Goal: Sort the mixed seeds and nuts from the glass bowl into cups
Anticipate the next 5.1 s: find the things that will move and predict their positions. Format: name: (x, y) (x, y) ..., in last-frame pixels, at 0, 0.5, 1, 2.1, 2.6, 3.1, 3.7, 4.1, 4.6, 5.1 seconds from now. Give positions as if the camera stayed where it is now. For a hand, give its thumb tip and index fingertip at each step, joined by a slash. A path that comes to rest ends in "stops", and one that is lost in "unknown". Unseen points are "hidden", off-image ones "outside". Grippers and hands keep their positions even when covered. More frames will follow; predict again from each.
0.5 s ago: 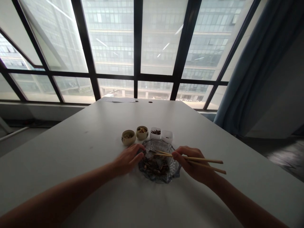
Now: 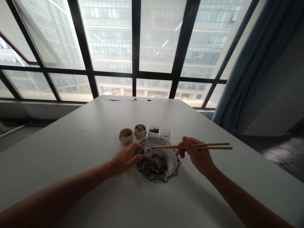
pair of wooden chopsticks: (192, 147) (192, 140) (187, 159) (191, 156) (188, 157) (187, 156) (194, 154) (195, 154) (196, 154) (194, 156)
left hand: (142, 155)/(142, 151) (142, 158)/(142, 151) (143, 172)/(144, 151) stops
right hand: (182, 138)/(178, 148) (183, 131)/(178, 136) (172, 152)/(173, 160) (176, 148)/(176, 159) (173, 149)/(173, 159) (172, 149)/(172, 160) (178, 146)/(177, 158) (179, 146)/(180, 160) (181, 146)/(182, 159) (178, 149)/(182, 162)

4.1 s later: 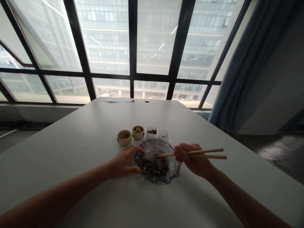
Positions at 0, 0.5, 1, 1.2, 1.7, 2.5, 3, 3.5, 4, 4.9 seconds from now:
pair of wooden chopsticks: (191, 154) (192, 153) (190, 155) (188, 157) (189, 158) (189, 158) (187, 161) (187, 160) (188, 146) (180, 140)
right hand: (176, 146)/(178, 160) (177, 146)/(179, 159) (175, 149)/(179, 162) (173, 151)/(177, 163) (172, 151)/(177, 164) (173, 151)/(177, 164) (170, 153)/(177, 165) (170, 152)/(175, 164) (183, 136)/(178, 145) (170, 134)/(168, 137)

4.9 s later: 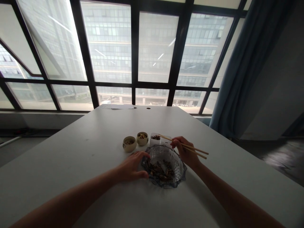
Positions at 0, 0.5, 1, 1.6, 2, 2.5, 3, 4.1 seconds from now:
pair of wooden chopsticks: (183, 145) (201, 156) (184, 136) (173, 134) (199, 133) (204, 138) (191, 144) (190, 148)
right hand: (174, 139)/(172, 142) (188, 148)/(185, 160) (172, 131)/(173, 138) (162, 132)/(166, 139) (183, 127)/(181, 133) (191, 131)/(187, 141) (176, 145)/(182, 156) (173, 147)/(177, 159)

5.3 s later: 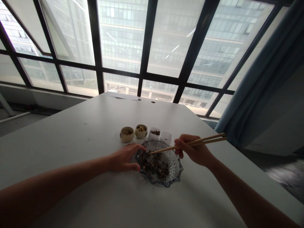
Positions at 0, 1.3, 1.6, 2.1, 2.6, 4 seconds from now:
pair of wooden chopsticks: (188, 145) (186, 147) (186, 148) (193, 136) (207, 139) (186, 149)
right hand: (175, 139)/(177, 149) (170, 144)/(173, 154) (170, 145)/(172, 154) (187, 127)/(182, 136) (190, 130)/(188, 138) (170, 145)/(174, 156)

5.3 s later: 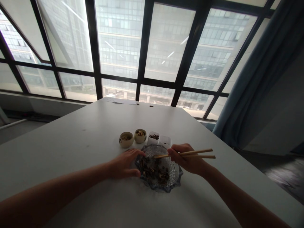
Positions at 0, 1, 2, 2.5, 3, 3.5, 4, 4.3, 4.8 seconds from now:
pair of wooden chopsticks: (184, 155) (186, 154) (210, 140) (207, 138) (194, 145) (195, 144) (200, 144) (190, 154) (183, 157)
right hand: (167, 151)/(173, 162) (168, 151)/(175, 163) (195, 128)/(189, 139) (191, 129)/(187, 140) (179, 138)/(179, 148) (181, 136)/(181, 146) (191, 133)/(186, 150) (179, 145)/(183, 162) (168, 153)/(172, 166)

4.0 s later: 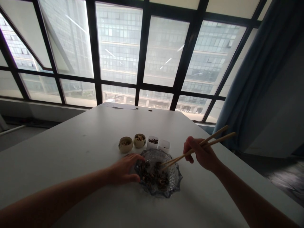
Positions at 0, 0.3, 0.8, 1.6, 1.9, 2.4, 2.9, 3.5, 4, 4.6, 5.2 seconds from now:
pair of wooden chopsticks: (197, 148) (188, 158) (182, 161) (177, 164) (179, 164) (189, 155) (179, 162) (183, 154) (178, 158) (185, 148) (183, 136)
right hand: (188, 137)/(185, 153) (177, 149)/(182, 166) (167, 157)/(171, 170) (162, 161)/(165, 173) (162, 160)/(166, 173) (173, 150)/(178, 163) (163, 159)/(170, 172) (167, 149)/(170, 162) (162, 154)/(166, 165) (175, 139)/(174, 149) (173, 128)/(172, 136)

